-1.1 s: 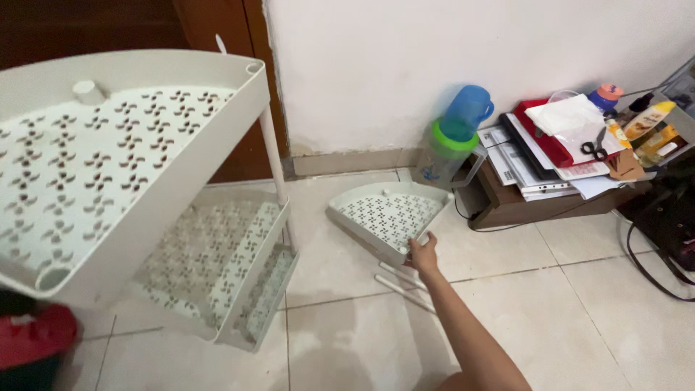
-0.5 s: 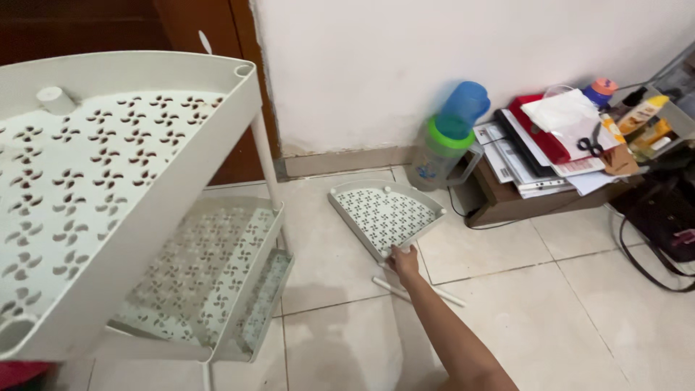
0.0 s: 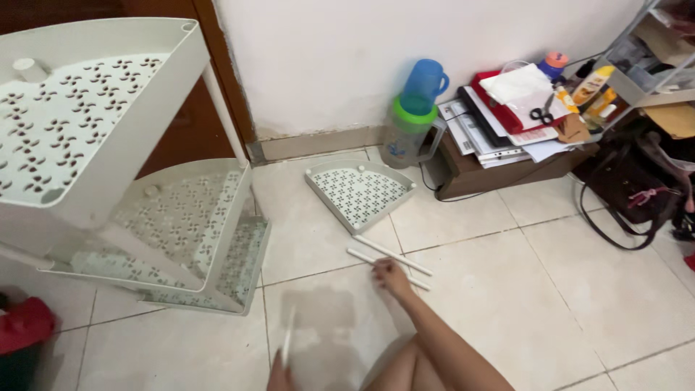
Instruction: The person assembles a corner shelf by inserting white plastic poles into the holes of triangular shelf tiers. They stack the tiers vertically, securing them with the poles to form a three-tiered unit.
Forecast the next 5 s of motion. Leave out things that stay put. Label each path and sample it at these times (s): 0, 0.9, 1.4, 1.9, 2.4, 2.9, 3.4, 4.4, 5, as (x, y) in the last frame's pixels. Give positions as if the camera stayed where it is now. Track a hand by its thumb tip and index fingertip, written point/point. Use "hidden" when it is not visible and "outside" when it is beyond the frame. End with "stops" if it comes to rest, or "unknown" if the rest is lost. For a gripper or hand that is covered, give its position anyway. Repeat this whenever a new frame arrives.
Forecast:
white three-tier corner shelf: (136, 185) (136, 185) (136, 185) (136, 185) (136, 185) (168, 179) (186, 162) (207, 170) (202, 178)
white plastic pole: (393, 255) (401, 256) (397, 264) (397, 264) (395, 272) (392, 282) (389, 295) stops
white plastic pole: (375, 263) (395, 273) (394, 276) (394, 271) (392, 279) (389, 289) (386, 301) stops
white plastic pole: (287, 342) (418, 229) (402, 257) (399, 259) (397, 267) (394, 277) (391, 289) stops
left hand: (283, 343)/(275, 328) (394, 272)/(395, 244) (392, 282)/(392, 255) (395, 272)/(390, 245) (342, 206)/(322, 159) (189, 294)/(117, 253) (210, 272)/(187, 244) (212, 275)/(198, 255) (195, 339)/(108, 328)
right hand: (373, 266)/(373, 260) (416, 238)/(419, 230) (403, 265)/(395, 250) (393, 274)/(396, 250) (331, 210)/(329, 186) (169, 244)/(164, 222) (165, 253)/(186, 255) (164, 234)/(169, 261) (247, 195)/(247, 184)

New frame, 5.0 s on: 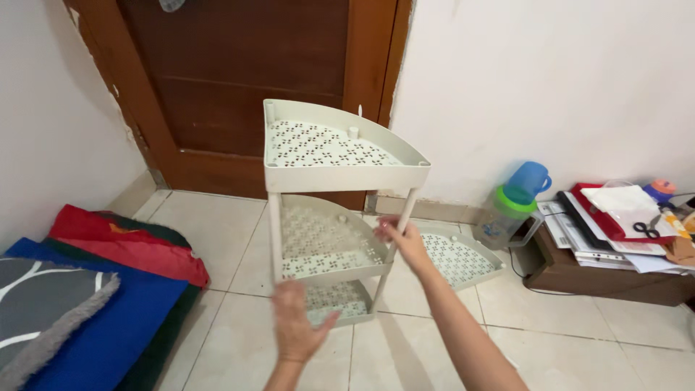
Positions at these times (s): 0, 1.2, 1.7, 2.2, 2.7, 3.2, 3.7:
white three-tier corner shelf: (329, 215) (322, 224) (321, 220) (331, 225) (327, 224) (313, 228) (311, 232)
left hand: (335, 308)/(299, 275) (366, 296)/(361, 276) (360, 296)/(354, 291) (350, 314)/(346, 304) (318, 319)/(319, 297) (349, 324)/(320, 277) (343, 313)/(309, 269)
right hand: (386, 222)/(384, 217) (356, 252)/(346, 268) (361, 238)/(369, 256) (367, 272)/(339, 258) (367, 287)/(364, 239) (353, 287)/(343, 268) (388, 250)/(376, 251)

